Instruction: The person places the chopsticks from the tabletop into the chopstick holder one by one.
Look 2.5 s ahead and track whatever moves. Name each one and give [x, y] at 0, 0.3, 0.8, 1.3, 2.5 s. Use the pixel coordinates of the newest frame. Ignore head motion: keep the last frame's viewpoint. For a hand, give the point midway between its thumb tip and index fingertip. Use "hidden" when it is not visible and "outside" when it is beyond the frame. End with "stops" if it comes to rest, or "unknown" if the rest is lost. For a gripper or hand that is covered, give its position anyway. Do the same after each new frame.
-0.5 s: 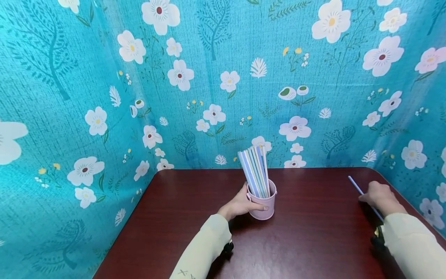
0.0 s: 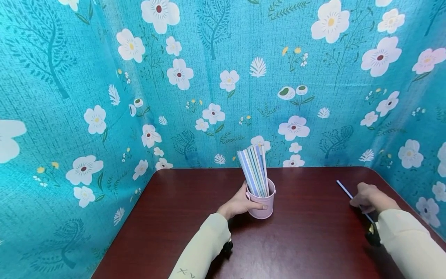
light blue chopstick: hidden hidden [328, 194] [302, 166] [275, 166]

